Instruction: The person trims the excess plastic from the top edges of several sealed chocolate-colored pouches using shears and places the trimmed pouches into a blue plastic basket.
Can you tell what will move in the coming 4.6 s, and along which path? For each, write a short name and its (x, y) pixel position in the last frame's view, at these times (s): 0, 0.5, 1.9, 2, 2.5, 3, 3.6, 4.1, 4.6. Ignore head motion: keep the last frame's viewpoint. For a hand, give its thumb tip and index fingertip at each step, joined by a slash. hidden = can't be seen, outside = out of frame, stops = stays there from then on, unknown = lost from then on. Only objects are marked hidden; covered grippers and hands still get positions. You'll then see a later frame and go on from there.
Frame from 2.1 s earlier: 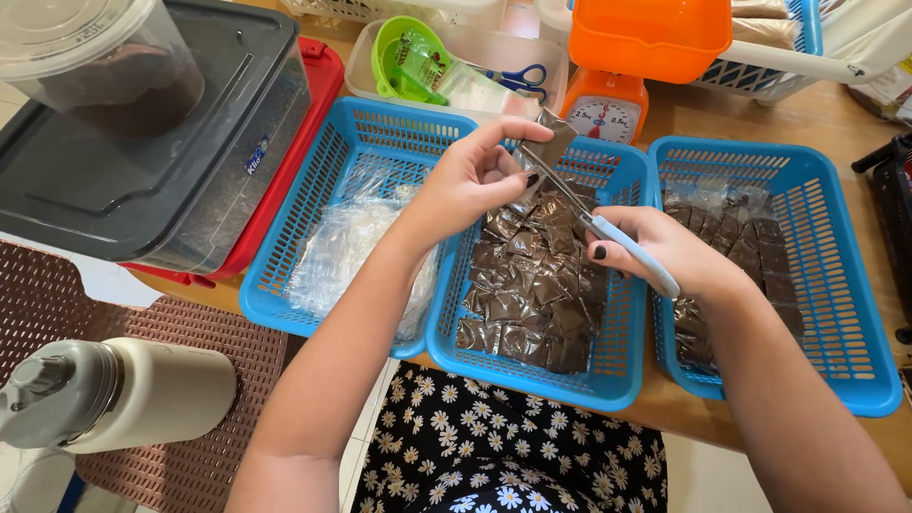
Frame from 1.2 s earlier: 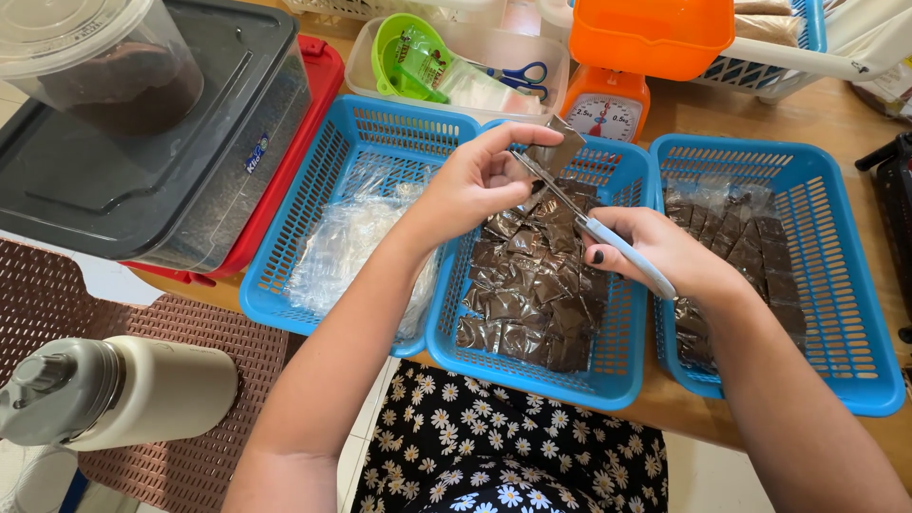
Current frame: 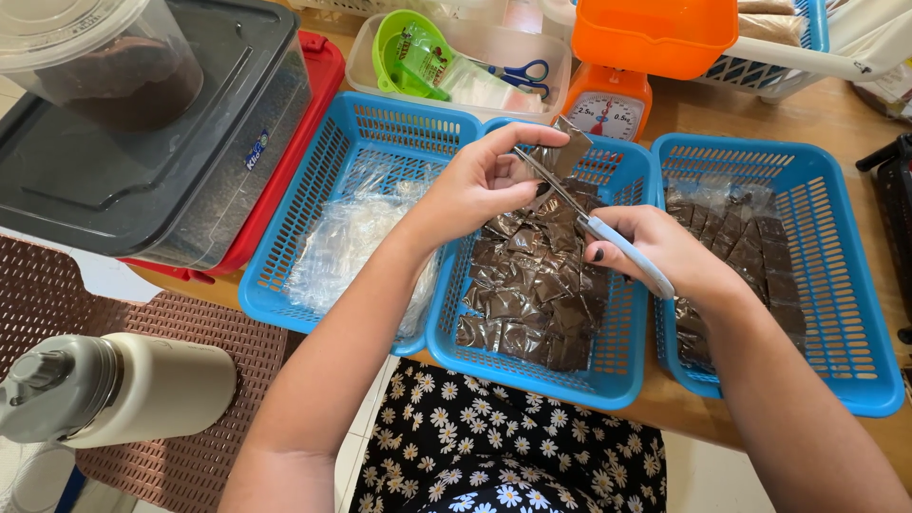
shears with light blue handles: (590, 222) (590, 224) (625, 193) (631, 173) (744, 146) (757, 119) (732, 153) (658, 154) (689, 150)
long strip of brown sealed pouches: hidden hidden hidden hidden hidden hidden (645, 188) (592, 197) (585, 205)
left hand: (530, 188)/(558, 135) (538, 197)/(560, 145) (544, 218)/(569, 183) (533, 213)/(559, 179) (361, 212)/(355, 209) (652, 240)/(655, 247) (630, 197)/(652, 181) (592, 197)/(591, 195) (586, 206)/(599, 172)
right hand: (581, 247)/(607, 260) (580, 250)/(607, 263) (626, 221)/(609, 229) (634, 196)/(614, 209) (710, 170)/(730, 194) (724, 124)/(714, 156) (700, 164)/(678, 174) (621, 187)/(627, 183) (643, 182)/(646, 175)

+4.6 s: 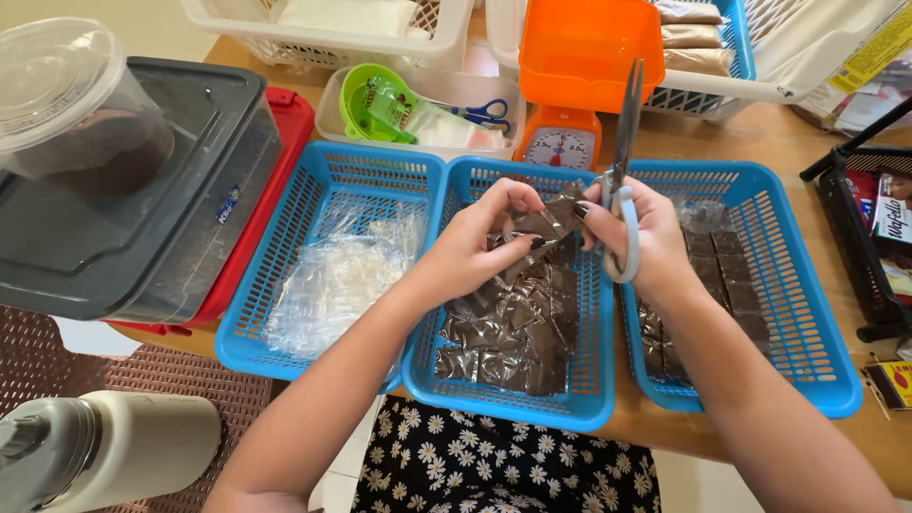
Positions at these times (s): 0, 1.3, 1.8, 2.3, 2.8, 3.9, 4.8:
shears with light blue handles: (620, 180) (613, 186) (620, 174) (588, 195) (578, 241) (564, 250) (571, 247)
long strip of brown sealed pouches: (530, 237) (539, 241) (535, 256) (494, 216) (471, 200) (489, 225) (485, 215)
left hand: (530, 238)/(536, 207) (536, 241)/(545, 222) (528, 261)/(545, 247) (502, 213)/(522, 186) (483, 206)/(492, 159) (501, 231)/(522, 192) (499, 223)/(513, 182)
right hand: (582, 211)/(585, 204) (575, 213)/(578, 192) (580, 207)/(587, 196) (578, 211)/(573, 225) (585, 274)/(590, 278) (561, 275)/(585, 284) (578, 274)/(596, 280)

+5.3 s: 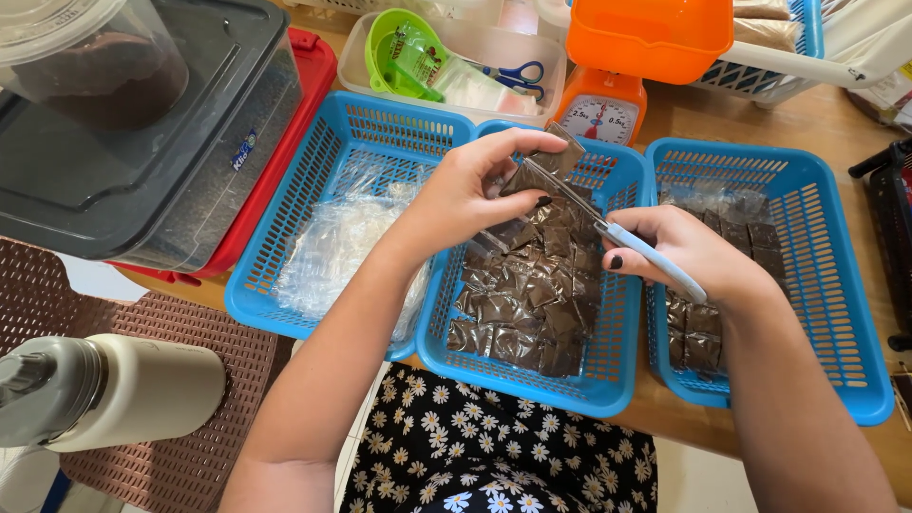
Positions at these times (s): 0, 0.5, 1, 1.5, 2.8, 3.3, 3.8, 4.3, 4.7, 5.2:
left hand: (536, 197)/(562, 152) (538, 199)/(565, 153) (542, 206)/(570, 160) (544, 210)/(574, 167) (537, 190)/(555, 159) (532, 193)/(555, 155) (535, 197)/(562, 158) stops
right hand: (600, 256)/(630, 264) (609, 260)/(631, 265) (604, 258)/(624, 266) (610, 265)/(604, 267) (619, 266)/(604, 272) (613, 265)/(628, 271) (616, 261)/(618, 270) (608, 260)/(622, 268) (607, 264)/(621, 271) (600, 262)/(626, 269)

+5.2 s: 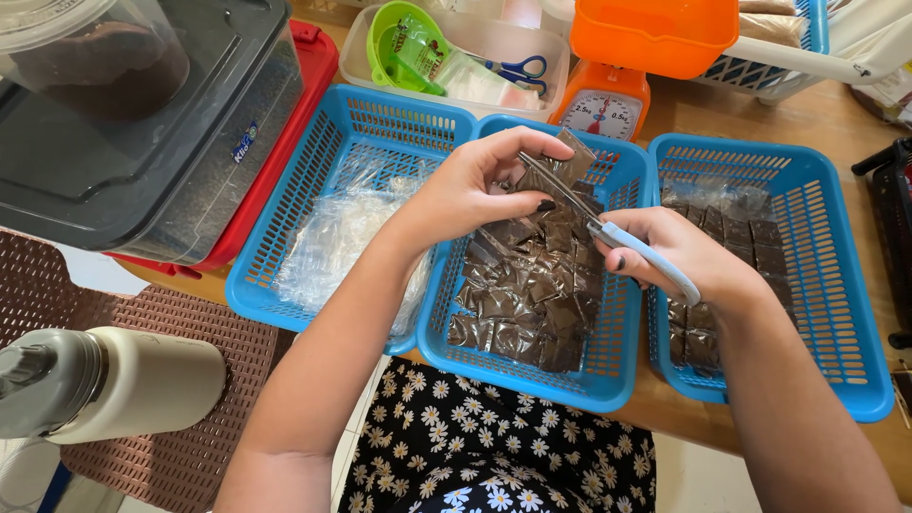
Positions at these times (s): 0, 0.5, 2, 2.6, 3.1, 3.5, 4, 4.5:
shears with light blue handles: (600, 227) (599, 227) (594, 225) (628, 197) (658, 171) (621, 189) (663, 161) (629, 183)
long strip of brown sealed pouches: (532, 191) (536, 196) (546, 204) (536, 206) (543, 207) (557, 221) (558, 225) (526, 168)
left hand: (543, 199)/(568, 158) (548, 202)/(569, 163) (565, 219)/(579, 156) (563, 211)/(584, 147) (564, 215)/(584, 130) (579, 232)/(592, 145) (567, 224)/(591, 164) (541, 167)/(554, 123)
right hand: (602, 257)/(628, 264) (607, 261)/(624, 266) (594, 251)/(610, 267) (655, 221)/(610, 240) (641, 195)/(618, 199) (594, 216)/(594, 220) (624, 186)/(625, 191) (624, 197)/(604, 215)

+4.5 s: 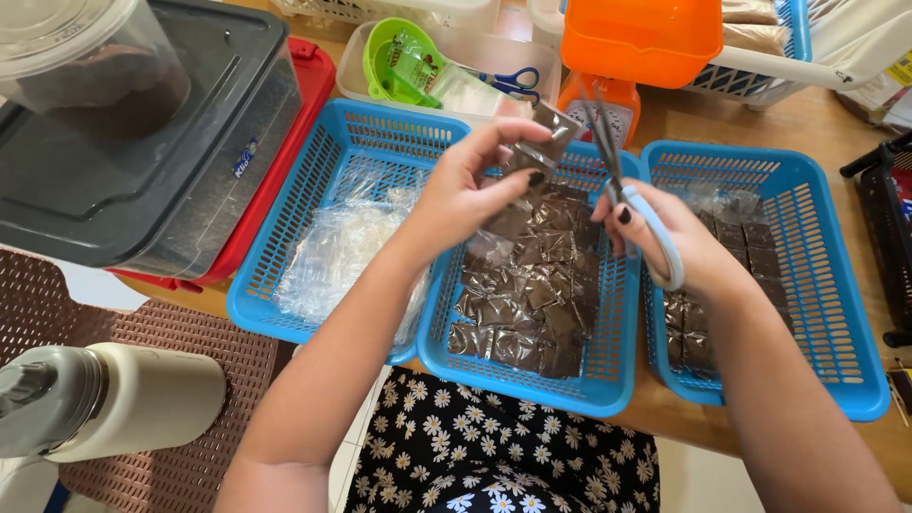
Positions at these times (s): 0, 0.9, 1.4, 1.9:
shears with light blue handles: (621, 190) (595, 228) stops
long strip of brown sealed pouches: (520, 177) (523, 199) stops
left hand: (535, 176)/(546, 133) (533, 201)/(552, 161) (530, 202)/(549, 161) (539, 208)/(562, 172)
right hand: (617, 202)/(598, 221) (591, 251)/(605, 265) (590, 247)/(603, 265) (604, 257)/(597, 265)

